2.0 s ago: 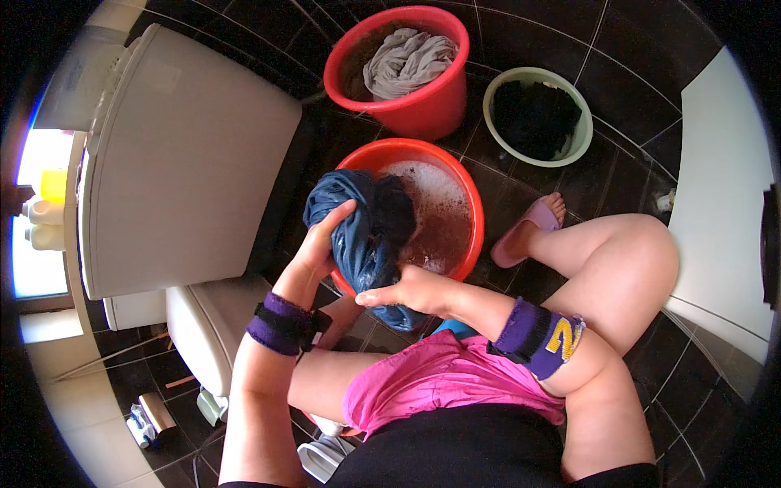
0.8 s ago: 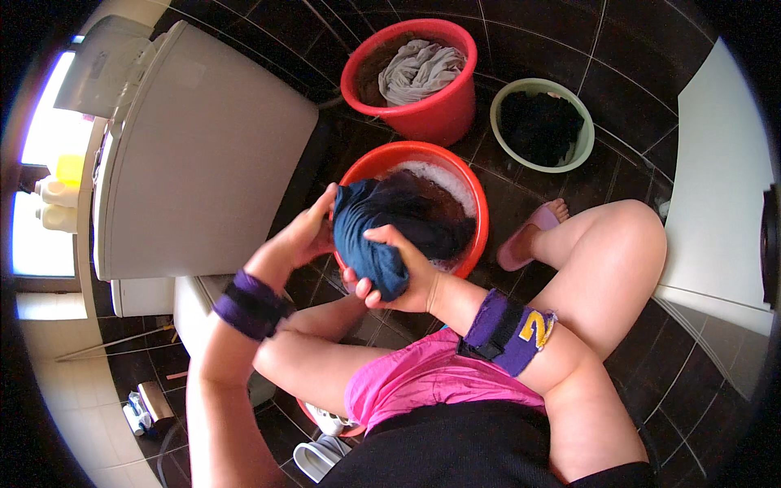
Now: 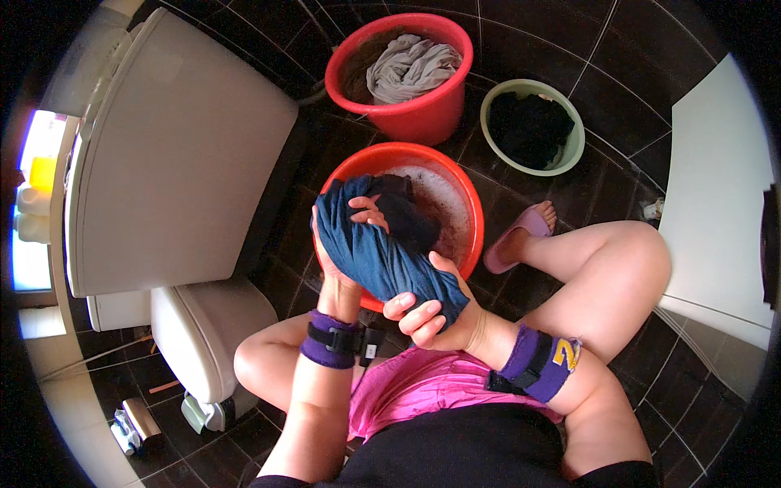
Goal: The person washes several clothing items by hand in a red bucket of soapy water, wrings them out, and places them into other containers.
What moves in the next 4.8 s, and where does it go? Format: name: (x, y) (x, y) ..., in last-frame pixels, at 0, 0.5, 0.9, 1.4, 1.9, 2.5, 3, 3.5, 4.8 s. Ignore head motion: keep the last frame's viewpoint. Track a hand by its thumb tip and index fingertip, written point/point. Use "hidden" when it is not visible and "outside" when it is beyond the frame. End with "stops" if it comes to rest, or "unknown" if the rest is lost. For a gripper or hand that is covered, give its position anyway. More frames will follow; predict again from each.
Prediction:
blue denim jeans: (378, 250) (360, 236) (360, 241) (358, 254) (375, 251) (349, 253) (355, 242) (368, 247) (361, 250)
left hand: (316, 203)/(368, 185) (364, 209)/(366, 222) (380, 232)/(364, 234) (366, 228)/(366, 236) (380, 280)/(335, 256) (311, 242)/(353, 232) (325, 226)/(361, 219) (348, 235)/(346, 216) (330, 219)/(338, 206)
right hand: (435, 252)/(399, 284) (358, 306)/(367, 309) (348, 307)/(357, 292) (342, 304)/(345, 320) (355, 242)/(340, 263) (346, 296)/(328, 295) (369, 320)/(356, 292) (394, 317)/(370, 291) (362, 281)/(359, 260)

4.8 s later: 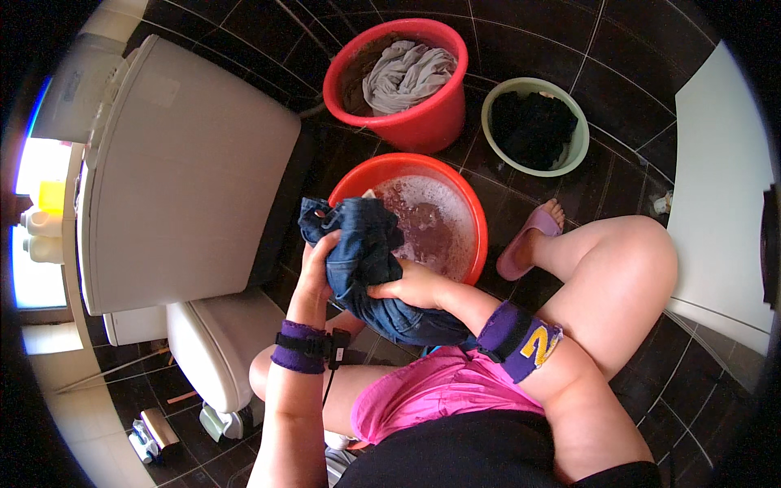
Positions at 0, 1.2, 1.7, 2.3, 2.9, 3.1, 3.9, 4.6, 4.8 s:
blue denim jeans: (369, 262) (387, 255) (344, 255) (348, 253) (349, 261) (355, 260) (388, 276) (403, 276) (423, 247)
left hand: (336, 234)/(345, 220) (307, 216)/(319, 201) (262, 221)/(317, 191) (303, 223)/(332, 198) (308, 224)/(339, 194) (305, 222)/(329, 198) (390, 224)/(367, 215) (409, 217)/(383, 209) (426, 178)/(401, 156)
right hand: (370, 293)/(367, 272) (391, 274)/(386, 253) (380, 264)/(365, 282) (385, 266)/(371, 287) (384, 269)/(368, 289) (384, 264)/(369, 279) (359, 305)/(366, 274) (379, 297)/(392, 276) (401, 268)/(409, 239)

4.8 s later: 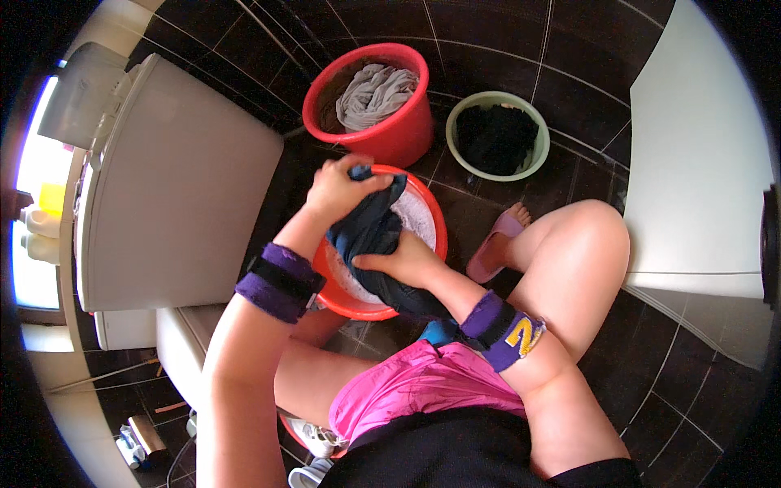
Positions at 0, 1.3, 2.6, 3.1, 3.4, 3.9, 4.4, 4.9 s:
blue denim jeans: (376, 238) (484, 125) (455, 145) stops
orange-red bucket with wire handle: (381, 242) (375, 246) (333, 229) (310, 233) (311, 243) (313, 238) (291, 239) (297, 243)
left hand: (384, 182)/(364, 165) (335, 241)/(318, 221) (310, 277)/(305, 272) (316, 293)/(316, 285) (315, 296)/(316, 289) (306, 296)/(308, 293) (235, 233)/(238, 236) (282, 297)/(256, 293)
right hand: (362, 262)/(372, 239) (481, 149)/(504, 142) (335, 221)/(335, 201) (260, 201)/(265, 196) (259, 211)/(268, 204) (264, 211)/(270, 203) (317, 173)/(320, 177) (357, 220)/(354, 203)

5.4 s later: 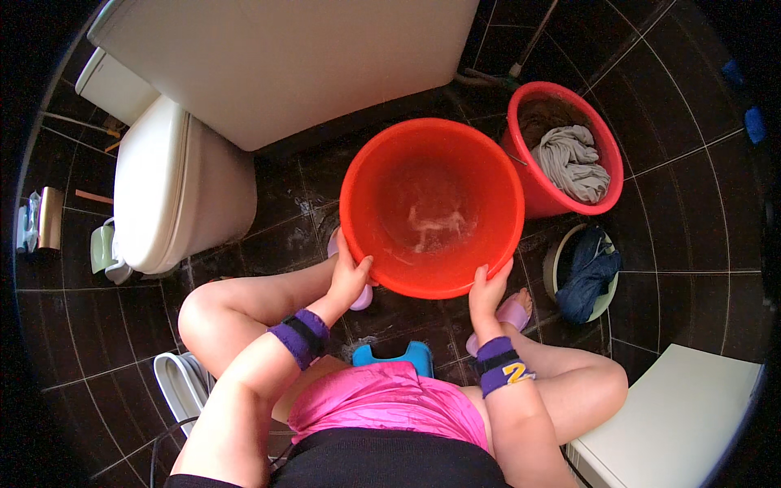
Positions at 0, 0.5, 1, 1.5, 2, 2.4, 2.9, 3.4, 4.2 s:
orange-red bucket with wire handle: (432, 209) (425, 209) (422, 223) (394, 188) (352, 141) (388, 150) (392, 186) (421, 183) (459, 107)
pinkish-red bucket: (561, 151) (561, 151) (561, 151) (561, 151) (561, 151) (561, 151) (561, 151) (561, 151) (572, 163)
left hand: (369, 255)/(346, 222) (362, 247)/(341, 219) (392, 273)/(394, 267) (394, 257)/(396, 260) (398, 227)/(401, 233) (426, 240)/(431, 242) (389, 241)/(378, 238) (331, 219)/(331, 213) (300, 172)/(299, 168)
right hand: (486, 262)/(511, 250) (484, 257)/(509, 241) (438, 240)/(464, 208) (372, 168)/(388, 132) (290, 168)/(285, 136) (324, 174)/(317, 130) (463, 208)/(487, 160) (538, 206)/(525, 200) (546, 198)/(544, 200)

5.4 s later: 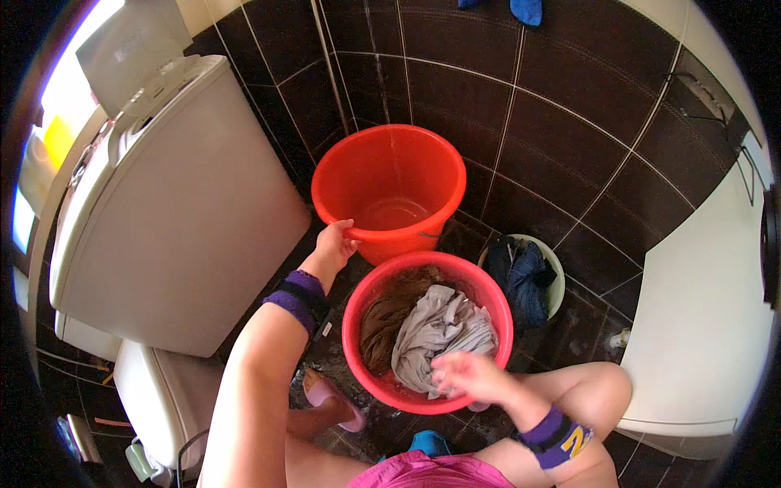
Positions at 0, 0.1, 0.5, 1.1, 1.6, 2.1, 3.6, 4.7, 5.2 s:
orange-red bucket with wire handle: (389, 192) (400, 194) (427, 202) (436, 205) (442, 203) stops
white garment: (441, 338) (441, 338) (441, 338) (441, 338) (441, 338) (441, 338) (448, 334) (376, 349) (399, 347)
brown garment: (388, 317) (388, 317) (388, 317) (388, 317) (388, 317) (388, 317) (394, 325) (415, 340) (449, 345)
left hand: (349, 220)/(348, 225) (359, 221)/(358, 225) (382, 224)/(380, 228) (394, 229)/(398, 240) (359, 287)/(354, 291) (358, 340)/(346, 334) (401, 361)/(403, 351) (368, 353)/(372, 335) (400, 356)/(380, 324)
right hand: (440, 371)/(433, 365) (458, 313)/(453, 304) (474, 222)/(481, 229) (480, 230)/(479, 231) (471, 285)/(466, 274) (480, 295)/(489, 264) (452, 378)/(450, 372) (453, 372)/(442, 366) (472, 375)/(473, 371)

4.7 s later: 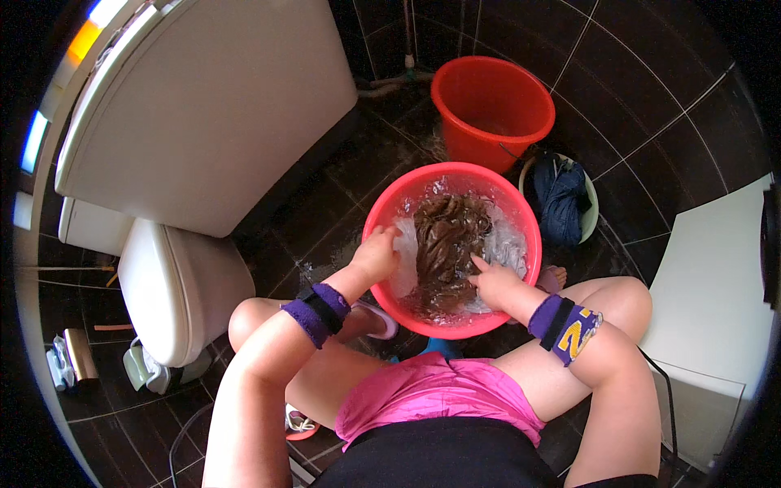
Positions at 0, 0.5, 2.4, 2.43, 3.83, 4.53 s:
white garment: (405, 254) (430, 255) (445, 259) (444, 259) (440, 255) (463, 266)
brown garment: (447, 250) (478, 264) (484, 233) stops
left hand: (397, 256)/(403, 238) (431, 265)/(412, 227) (390, 234)/(397, 232) (389, 230)/(397, 228) (432, 235)/(429, 218) (400, 240)/(400, 225)
right hand: (483, 292)/(472, 284) (498, 300)/(499, 297) (504, 265)/(498, 260) (507, 264)/(501, 260) (444, 258)/(444, 256) (535, 254)/(551, 236)

